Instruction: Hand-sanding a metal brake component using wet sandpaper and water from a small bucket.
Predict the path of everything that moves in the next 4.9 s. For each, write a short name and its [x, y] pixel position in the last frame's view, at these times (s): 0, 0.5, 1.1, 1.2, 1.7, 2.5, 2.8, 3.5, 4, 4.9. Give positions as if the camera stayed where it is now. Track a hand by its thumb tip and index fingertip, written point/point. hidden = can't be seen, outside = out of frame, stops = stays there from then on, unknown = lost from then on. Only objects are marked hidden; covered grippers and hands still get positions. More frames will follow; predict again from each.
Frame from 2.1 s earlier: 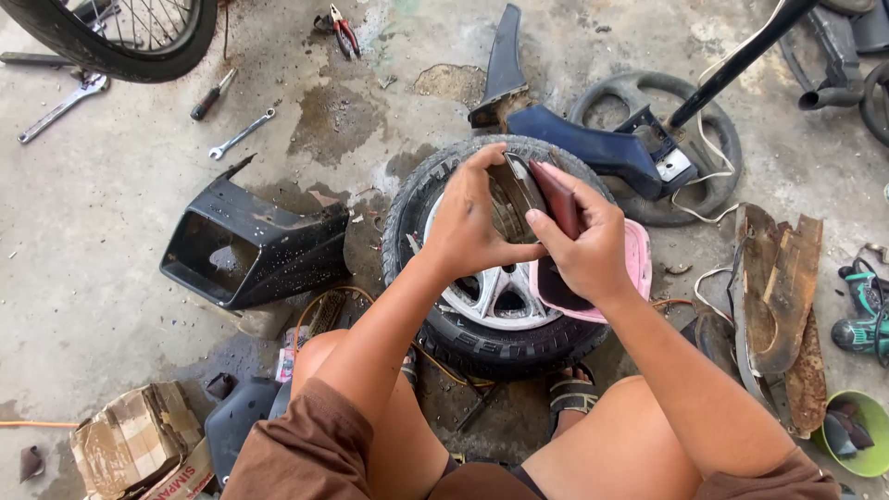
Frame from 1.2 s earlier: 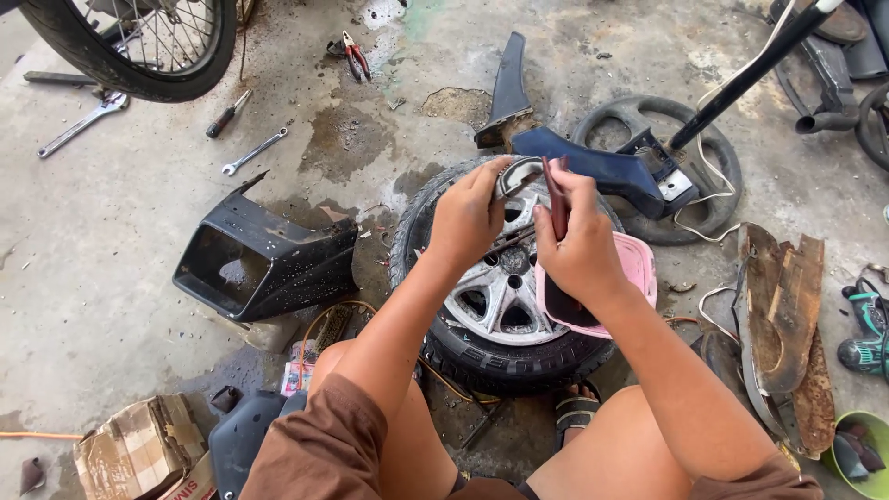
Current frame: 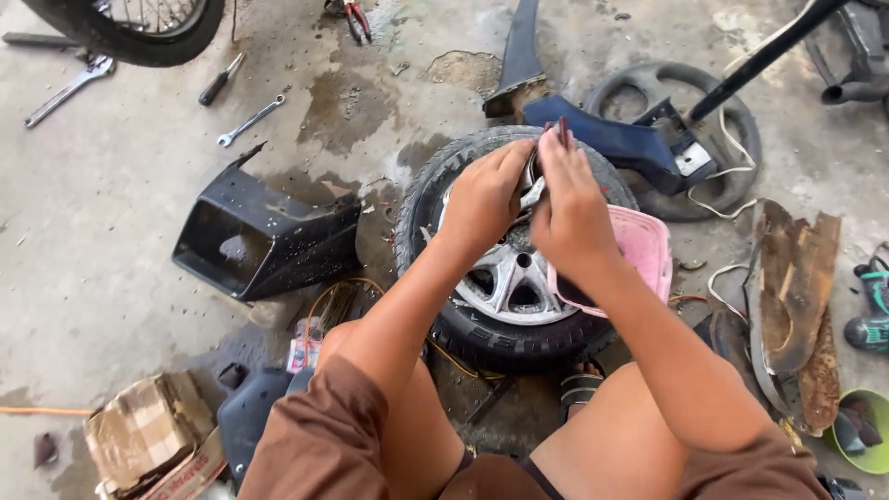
folded reddish-brown sandpaper: [561, 139] [567, 135] [553, 157] [567, 139] [561, 142] [556, 144] [548, 157] [556, 161] [623, 160] [565, 183]
left hand: [520, 166]/[531, 141] [519, 174]/[534, 147] [522, 169]/[536, 148] [518, 176]/[533, 154] [512, 179]/[529, 154] [519, 176]/[527, 151] [517, 172]/[526, 152] [522, 169]/[533, 148] [498, 180]/[530, 153] [533, 174]/[538, 157]
right hand: [549, 197]/[540, 139] [555, 187]/[548, 135] [543, 223]/[528, 164] [557, 195]/[550, 140] [552, 208]/[538, 149] [537, 185]/[530, 161] [534, 205]/[522, 177] [532, 205]/[524, 175] [601, 167]/[616, 150] [582, 177]/[569, 196]

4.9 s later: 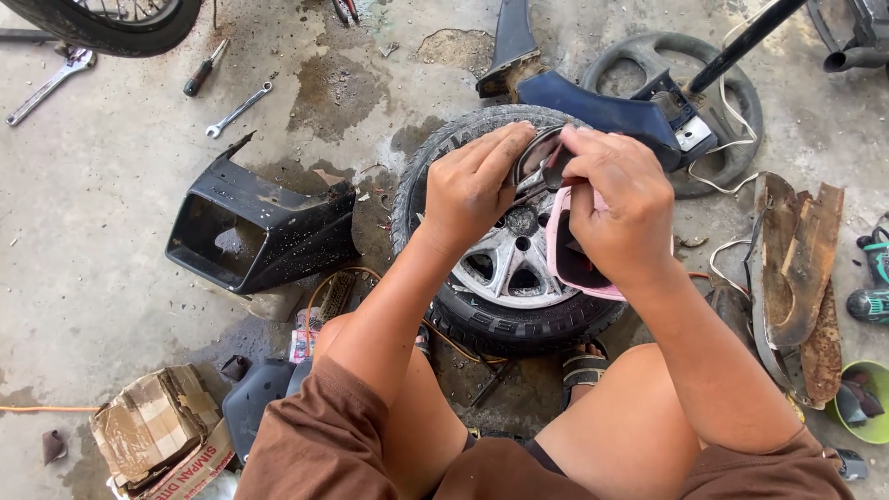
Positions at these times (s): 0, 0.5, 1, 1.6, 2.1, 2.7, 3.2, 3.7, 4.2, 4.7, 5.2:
folded reddish-brown sandpaper: [558, 161] [531, 177] [532, 175] [534, 174] [532, 170] [531, 166] [527, 168] [522, 170] [518, 172] [532, 156] [546, 140]
left hand: [525, 153]/[530, 136] [520, 154]/[536, 136] [523, 149]/[531, 131] [518, 157]/[531, 133] [517, 152]/[529, 133] [517, 149]/[528, 130] [521, 148]/[533, 129] [518, 147]/[528, 130] [521, 154]/[528, 130] [507, 150]/[519, 129] [509, 154]/[527, 129]
right hand: [576, 155]/[563, 175] [557, 164]/[523, 166] [562, 168]/[529, 169] [550, 175]/[520, 182] [558, 152]/[535, 158] [541, 166]/[520, 174] [554, 151]/[533, 154] [555, 133]/[533, 134] [536, 171]/[509, 178] [550, 151]/[531, 152] [562, 137]/[539, 136]

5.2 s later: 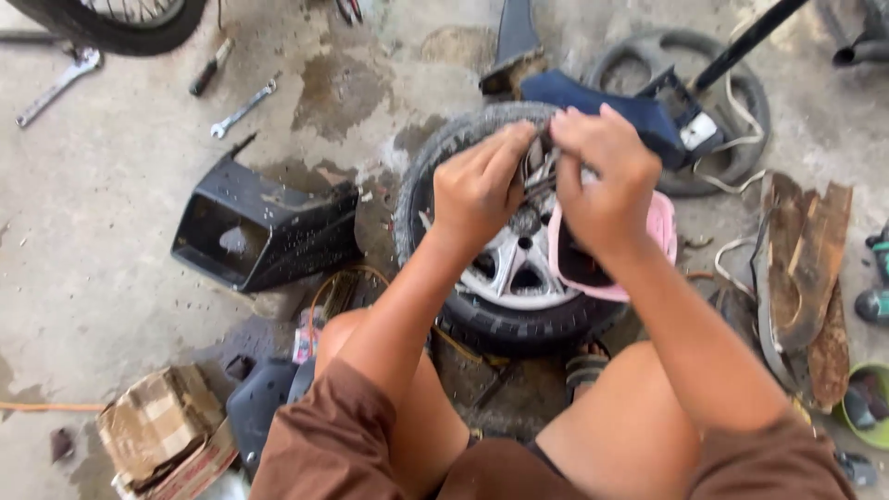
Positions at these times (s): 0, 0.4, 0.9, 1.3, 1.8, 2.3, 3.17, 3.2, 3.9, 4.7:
curved metal brake part: [539, 153] [540, 152] [546, 159] [549, 168] [542, 155] [539, 156] [539, 157] [532, 157] [529, 165] [520, 173]
folded reddish-brown sandpaper: [554, 139] [566, 125] [599, 135] [582, 134] [563, 124] [566, 119] [556, 125] [569, 119] [563, 133] [551, 136]
left hand: [516, 153]/[535, 128] [506, 154]/[534, 126] [531, 161]/[543, 139] [540, 165]/[539, 152] [507, 159]/[539, 126] [505, 169]/[535, 125] [499, 170]/[531, 127] [499, 174]/[532, 128] [526, 167]/[539, 134] [514, 178]/[539, 157]
right hand: [570, 136]/[547, 135] [573, 150]/[542, 140] [618, 149]/[590, 134] [602, 156]/[573, 142] [579, 145]/[555, 137] [568, 149]/[542, 140] [566, 158]/[541, 155] [567, 159]/[540, 156] [562, 179]/[530, 180] [551, 177]/[526, 178]

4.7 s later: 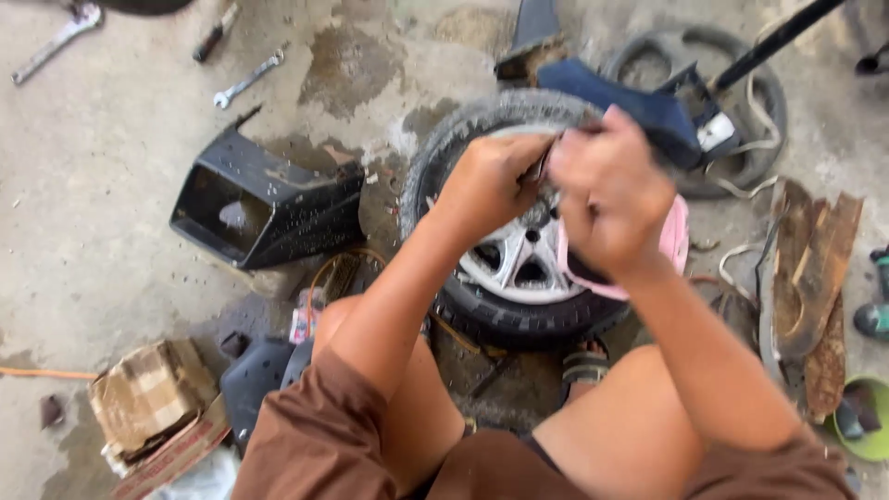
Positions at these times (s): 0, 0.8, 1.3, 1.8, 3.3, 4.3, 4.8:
curved metal brake part: [538, 167] [537, 166] [544, 171] [542, 162] [543, 143] [561, 159] [560, 171]
folded reddish-brown sandpaper: [581, 129] [582, 133] [589, 138] [592, 125] hidden [646, 150] [593, 144]
left hand: [530, 172]/[560, 151] [543, 165]/[558, 159] [543, 181]/[548, 171] [543, 172]/[557, 157] [522, 138]/[539, 110] [535, 167]/[550, 142] [564, 179]/[569, 153]
right hand: [578, 173]/[549, 173] [570, 179]/[552, 167] [579, 167]/[558, 167] [583, 164]/[565, 162] [602, 232]/[600, 231] [660, 154]/[647, 135] [599, 175]/[573, 174]

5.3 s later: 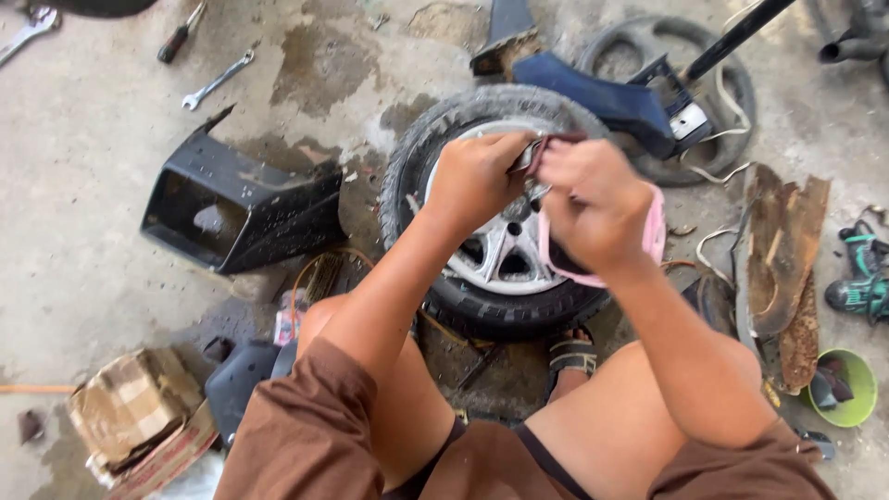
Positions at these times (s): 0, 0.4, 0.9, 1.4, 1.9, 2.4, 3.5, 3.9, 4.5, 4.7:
curved metal brake part: [528, 158] [529, 168] [527, 158] [538, 153] [527, 159] [529, 155] [542, 147] [539, 147] [531, 155] [531, 151]
folded reddish-brown sandpaper: [550, 147] [547, 145] [545, 140] [588, 136] [546, 145] [547, 139] hidden hidden [547, 142] [549, 132]
left hand: [525, 160]/[533, 141] [533, 172]/[534, 160] [527, 165]/[528, 146] [512, 158]/[521, 139] [515, 159]/[523, 139] [512, 151]/[523, 133] [512, 144]/[525, 132] [512, 151]/[518, 144] stops
right hand: [554, 171]/[531, 182] [558, 170]/[530, 176] [564, 162]/[538, 163] [603, 150]/[582, 140] [547, 162]/[532, 148] [547, 169]/[529, 148] [550, 185]/[522, 162] [551, 181]/[530, 155] [549, 177]/[536, 144] [549, 173]/[535, 138]

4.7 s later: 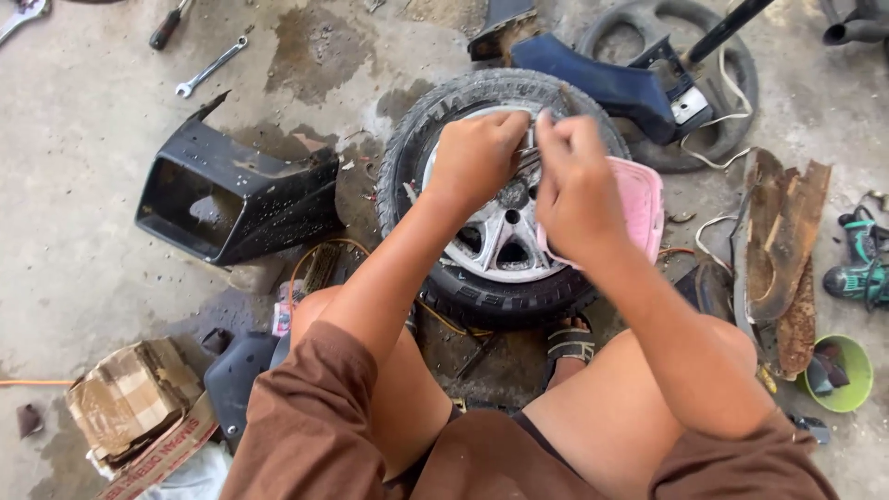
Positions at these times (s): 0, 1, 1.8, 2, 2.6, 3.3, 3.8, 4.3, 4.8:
curved metal brake part: [531, 139] [525, 126] [530, 148] [533, 148] [533, 144] [551, 136] [540, 146] stops
folded reddish-brown sandpaper: [549, 118] [567, 128] [547, 145] [548, 140] [541, 148] [532, 158] [552, 138] hidden hidden
left hand: [509, 139]/[515, 137] [507, 129]/[515, 106] [521, 151]/[536, 123] stops
right hand: [548, 160]/[535, 124] [573, 156]/[560, 118] [570, 150]/[542, 145] [573, 148]/[545, 143] [575, 141]/[542, 138] [564, 159]/[532, 163] [582, 142]/[550, 138] [571, 146]/[542, 151] [572, 144]/[543, 146]

